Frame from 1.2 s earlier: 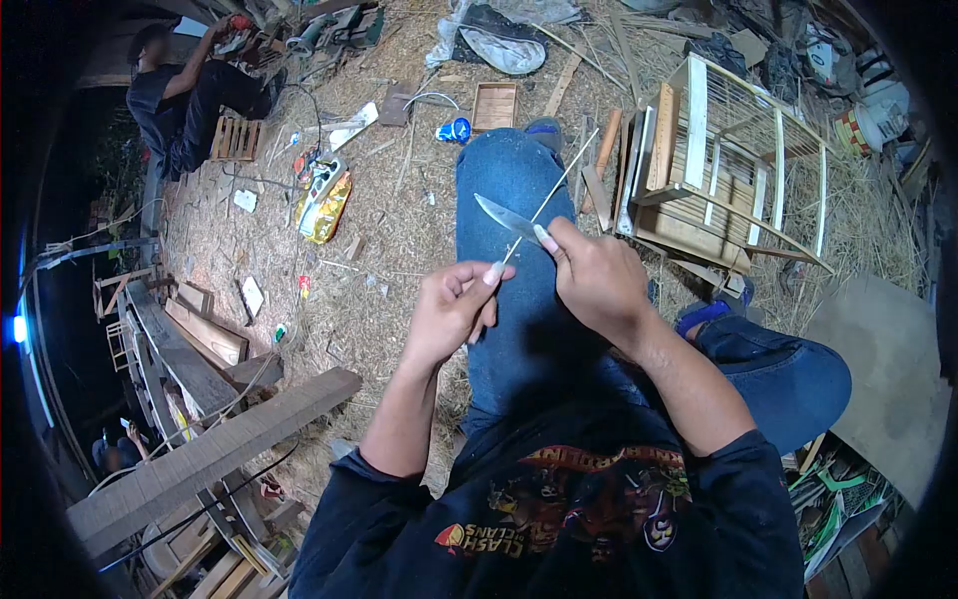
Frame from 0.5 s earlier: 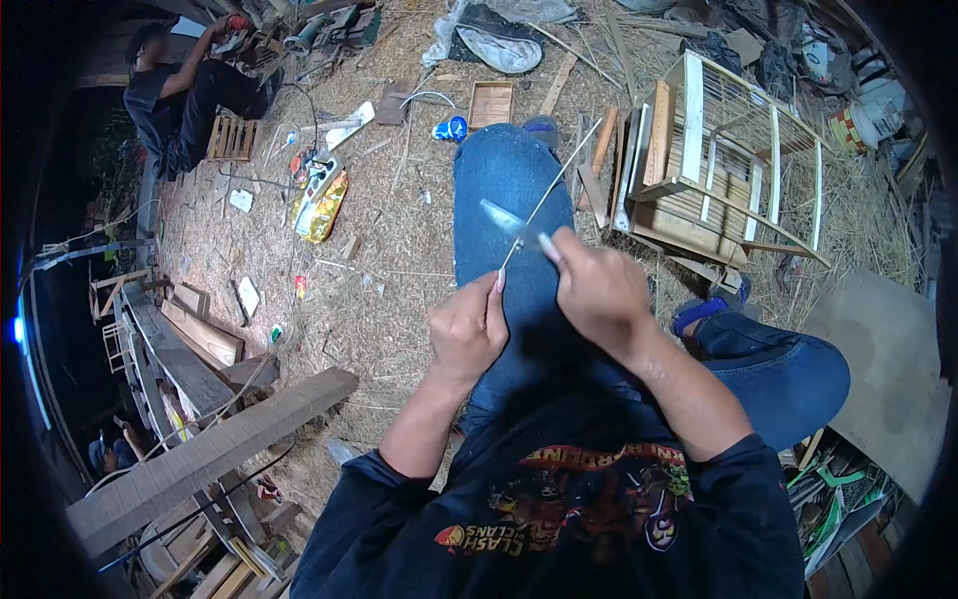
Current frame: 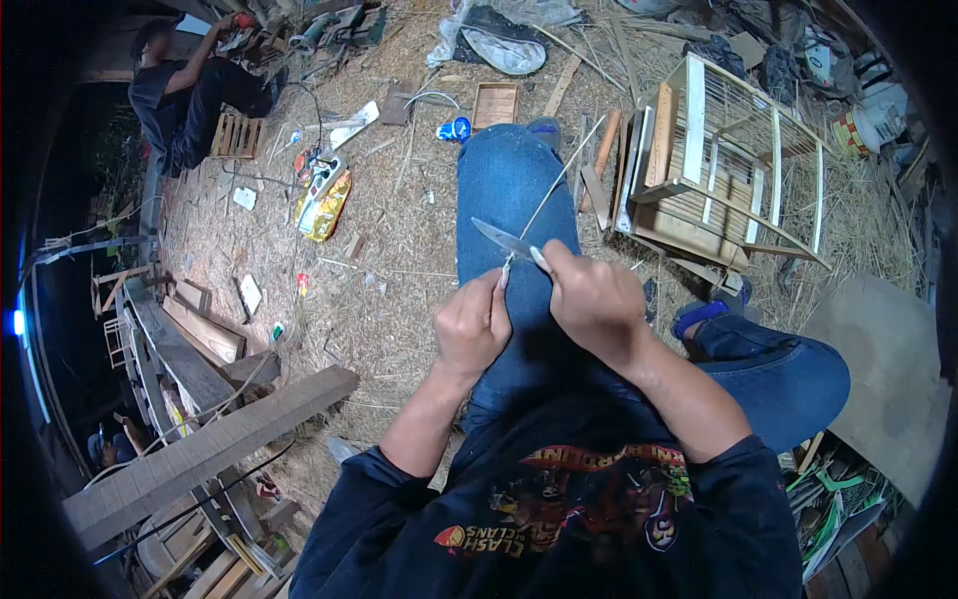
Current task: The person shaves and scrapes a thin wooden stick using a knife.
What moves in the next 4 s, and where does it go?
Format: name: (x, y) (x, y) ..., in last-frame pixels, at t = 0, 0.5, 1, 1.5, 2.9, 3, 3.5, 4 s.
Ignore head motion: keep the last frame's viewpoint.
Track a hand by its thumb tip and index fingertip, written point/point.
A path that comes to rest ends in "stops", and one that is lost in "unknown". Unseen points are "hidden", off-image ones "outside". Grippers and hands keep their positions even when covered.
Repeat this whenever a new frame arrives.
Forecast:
thin wooden stick: (554, 187) (554, 190) (550, 201) (551, 203) (545, 220) (546, 221) (545, 225) (548, 209)
knife with pointed steel blade: (527, 252) (517, 260) (520, 257) (519, 269) (521, 284) (523, 281) (507, 320) (582, 330)
left hand: (500, 278)/(501, 273) (502, 276)/(502, 273) (481, 301)/(481, 299) (488, 297)/(487, 296) (557, 205)/(535, 197) (558, 204)/(536, 196) (558, 206)/(538, 202) (550, 220)/(523, 209)
right hand: (560, 259)/(560, 260) (557, 270)/(555, 269) (549, 272)/(548, 270) (558, 290)/(555, 286) (556, 303)/(553, 293) (556, 301)/(553, 293) (539, 335)/(540, 332) (563, 346)/(582, 337)

